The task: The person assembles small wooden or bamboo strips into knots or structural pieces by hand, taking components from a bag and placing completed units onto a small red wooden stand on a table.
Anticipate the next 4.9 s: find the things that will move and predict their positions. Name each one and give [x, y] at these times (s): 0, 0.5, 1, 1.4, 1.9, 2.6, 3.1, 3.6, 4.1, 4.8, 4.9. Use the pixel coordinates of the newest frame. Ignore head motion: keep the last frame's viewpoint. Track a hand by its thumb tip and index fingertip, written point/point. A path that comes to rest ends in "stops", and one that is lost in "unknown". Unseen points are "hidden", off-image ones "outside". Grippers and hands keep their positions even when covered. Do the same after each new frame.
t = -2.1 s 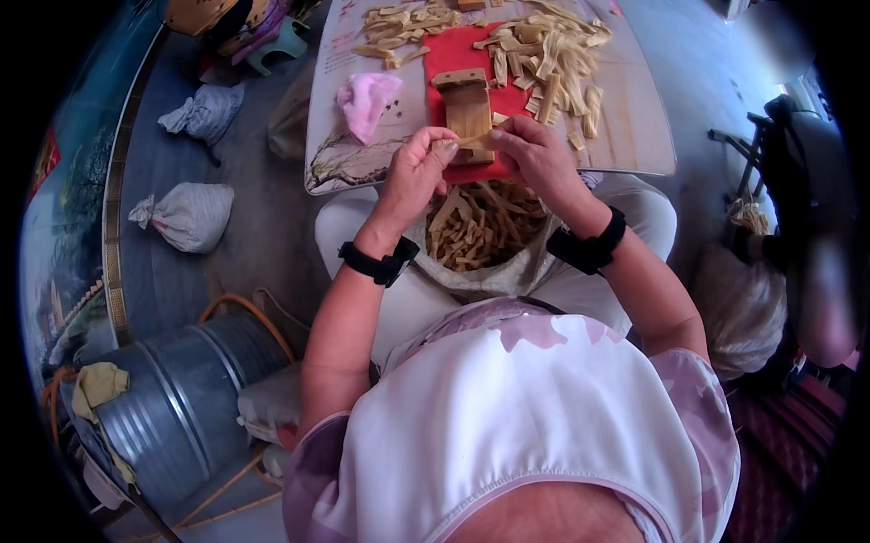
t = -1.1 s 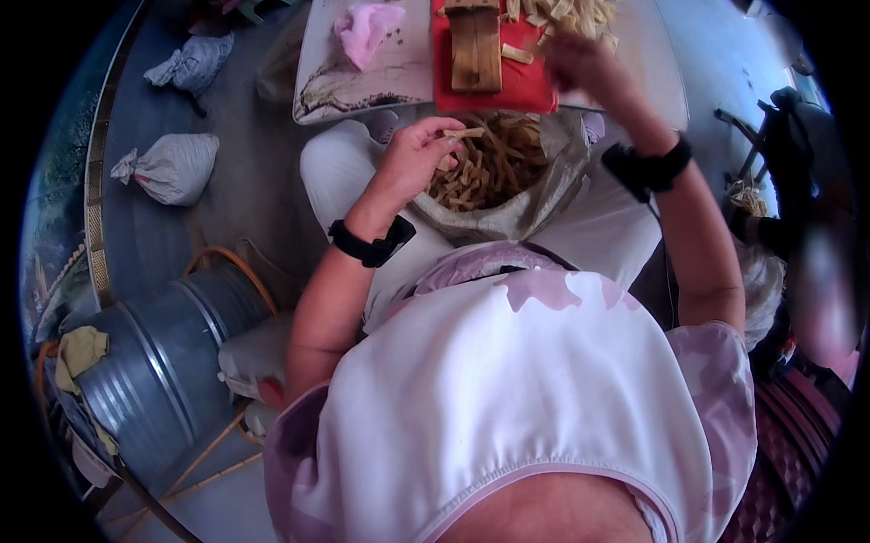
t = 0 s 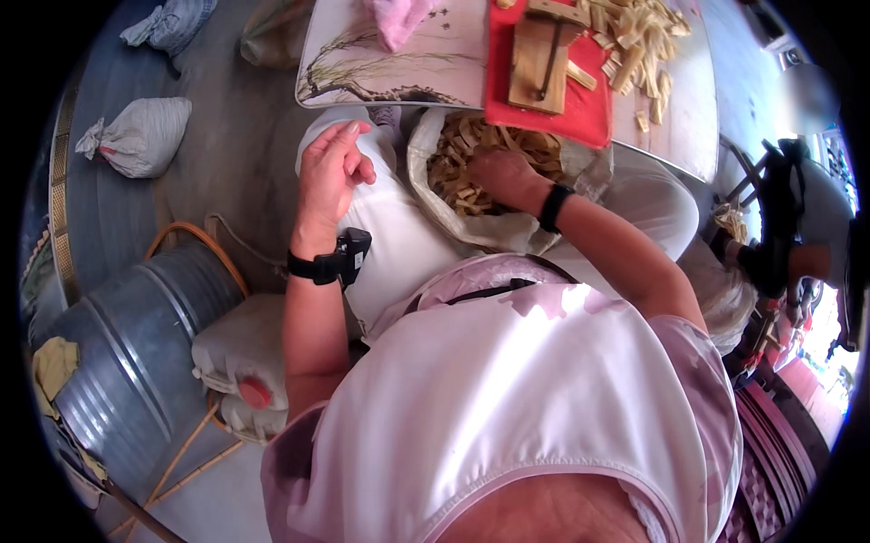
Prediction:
long flat tan strip: hidden [565, 138] [592, 201] [559, 201] [501, 131] [509, 121] [502, 117] [507, 129] [515, 112] [512, 143] [495, 143]
left hand: [356, 119]/[372, 121] [535, 198]/[544, 191] [431, 109]/[434, 116] [459, 156]/[468, 133] [475, 97]/[510, 111] [480, 113]/[495, 86] [487, 118]/[501, 104] [488, 95]/[498, 103] [512, 121]/[506, 114] [485, 141]/[501, 117] [470, 131]/[485, 114]
right hand: [490, 167]/[488, 165] [611, 133]/[580, 114] unknown

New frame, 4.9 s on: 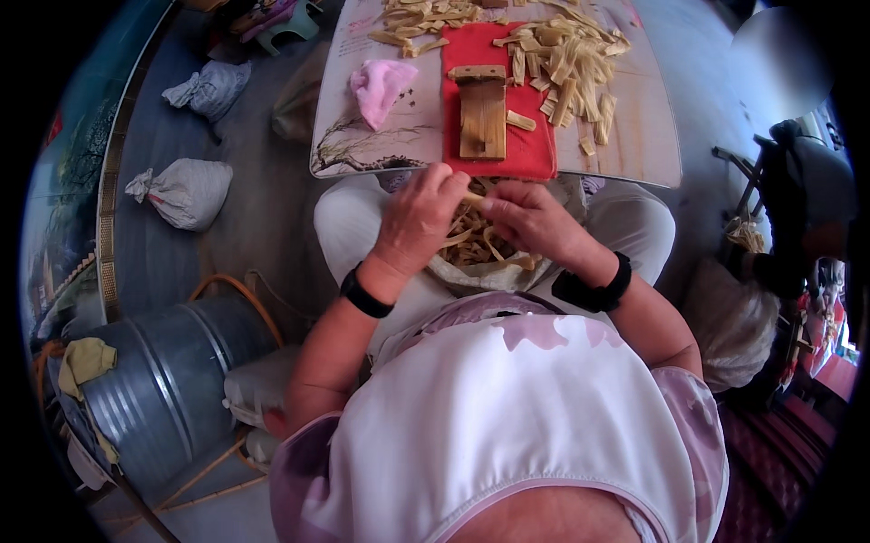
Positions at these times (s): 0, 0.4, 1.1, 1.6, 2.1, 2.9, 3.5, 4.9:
long flat tan strip: [474, 200] [470, 153] [490, 130] [451, 190] [478, 166] [458, 192] [507, 180] [486, 125]
left hand: [455, 193]/[465, 176] [456, 145]/[457, 139] [457, 121]/[454, 118] [463, 173]/[492, 186] [470, 195]/[484, 184] [452, 170]/[466, 160] [462, 170]/[462, 205] [459, 117]/[464, 113]
right hand: [486, 193]/[492, 210] [490, 149]/[490, 163] [509, 119]/[515, 128] [472, 191]/[472, 175] [479, 160]/[482, 160] [477, 187]/[463, 189] [536, 138]/[522, 152] [504, 114]/[507, 130]

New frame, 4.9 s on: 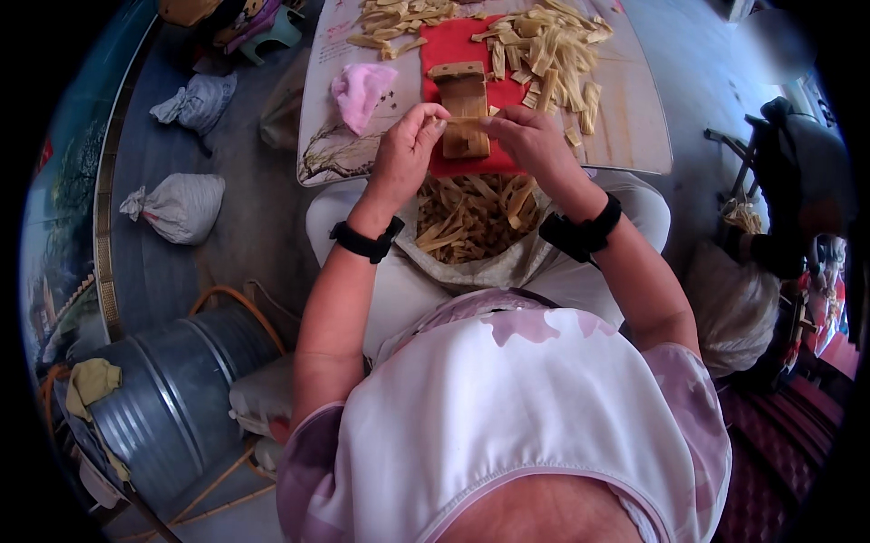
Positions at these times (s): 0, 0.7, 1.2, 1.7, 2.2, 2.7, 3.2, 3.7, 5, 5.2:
long flat tan strip: [469, 121] [445, 170] [458, 188] [441, 186] [448, 176] [459, 164] [441, 200] [462, 139] [352, 185] [375, 174]
left hand: [442, 115]/[447, 110] [449, 173]/[465, 185] [472, 196]/[479, 199] [434, 177]/[441, 164] [436, 164]/[454, 167] [413, 158]/[415, 149] [435, 183]/[435, 168] [447, 131]/[453, 124] [378, 183]/[401, 185] [393, 204]/[402, 192]
right hand: [486, 108]/[490, 125] [461, 181]/[462, 167] [454, 174]/[468, 175] [453, 193]/[454, 186] [461, 181]/[446, 180] [502, 148]/[499, 156] [451, 205]/[454, 196] [484, 131]/[493, 140] [390, 192]/[403, 189] [400, 177]/[416, 179]

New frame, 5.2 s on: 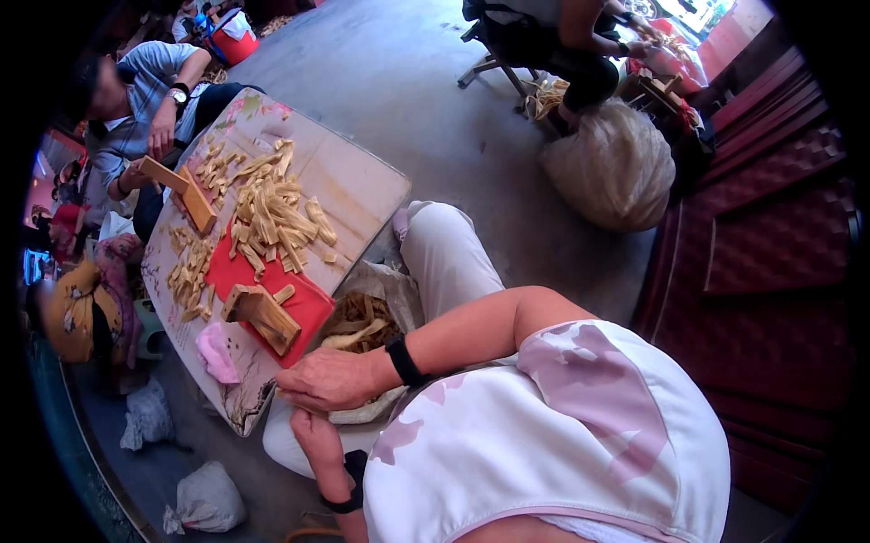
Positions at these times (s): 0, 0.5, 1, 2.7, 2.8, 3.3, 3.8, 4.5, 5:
long flat tan strip: [279, 391] [270, 415] [277, 408] [297, 354] [295, 354] [264, 340] [328, 336] [322, 352] [321, 345]
left hand: [312, 395]/[311, 381] [277, 400]/[268, 388] [275, 397]/[272, 376] [287, 356]/[287, 349] [285, 357]/[286, 348] [250, 351]/[259, 346] [330, 344]/[346, 333] [314, 364]/[303, 347] [307, 342]/[308, 331]
right hand: [288, 382]/[300, 372] [283, 392]/[294, 380] [284, 393]/[290, 388] [300, 342]/[314, 344] [298, 337]/[312, 340] [257, 328]/[275, 335] [319, 338]/[306, 331] [309, 333]/[322, 342] [320, 340]/[312, 333]

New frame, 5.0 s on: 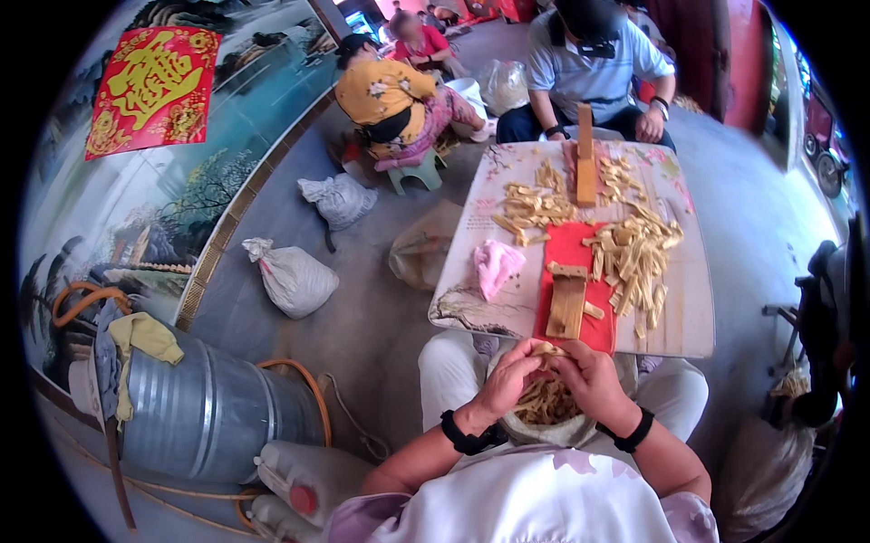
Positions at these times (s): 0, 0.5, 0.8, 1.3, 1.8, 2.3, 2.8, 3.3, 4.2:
long flat tan strip: [546, 352] [547, 350] [549, 346] [544, 378] [560, 327] [568, 304] [457, 326] [455, 333] [458, 343]
left hand: [538, 338]/[548, 335] [537, 345]/[543, 339] [511, 335]/[517, 328] [530, 368]/[540, 356] [542, 318]/[550, 318] [552, 293]/[550, 295] [483, 359]/[495, 356] [476, 355]/[491, 348] [459, 344]/[472, 333]
right hand: [556, 350]/[555, 340] [554, 350]/[547, 343] [577, 341]/[574, 347] [549, 375]/[554, 386] [580, 323]/[578, 334] [582, 293]/[586, 298] [492, 349]/[501, 347] [484, 347]/[498, 346] [481, 351]/[485, 354]

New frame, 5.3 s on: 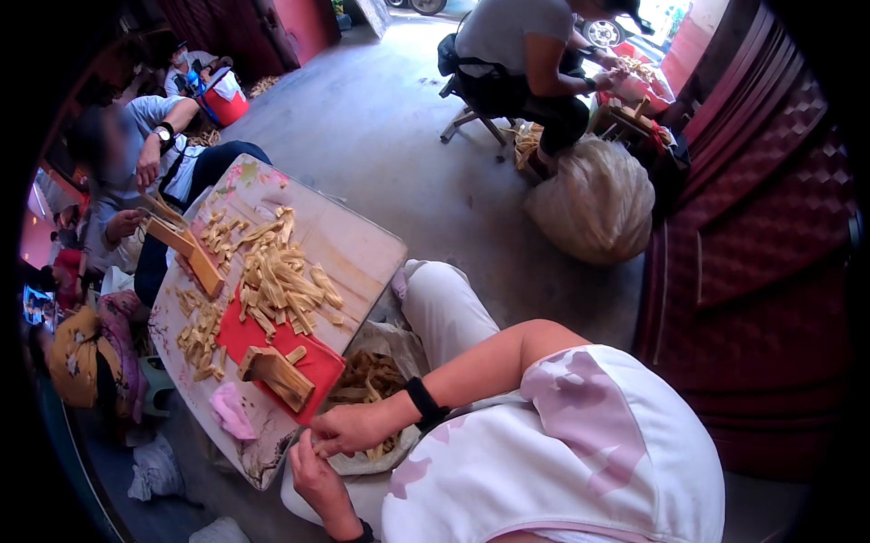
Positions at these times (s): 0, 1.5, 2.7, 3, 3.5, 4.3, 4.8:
long flat tan strip: [314, 443] [260, 375] [254, 479] [258, 446] [270, 457] [290, 443] hidden
left hand: [324, 444]/[313, 428] [293, 398]/[299, 388] [247, 461]/[222, 440] [255, 443]/[249, 427] [264, 441]/[263, 423] [273, 454]/[268, 444] [299, 441]/[296, 433]
right hand: [323, 437]/[333, 429] [279, 367]/[284, 360] [256, 453]/[265, 454] [282, 434]/[288, 417] [283, 435]/[298, 443] [293, 424]/[296, 416] [331, 455]/[330, 448]

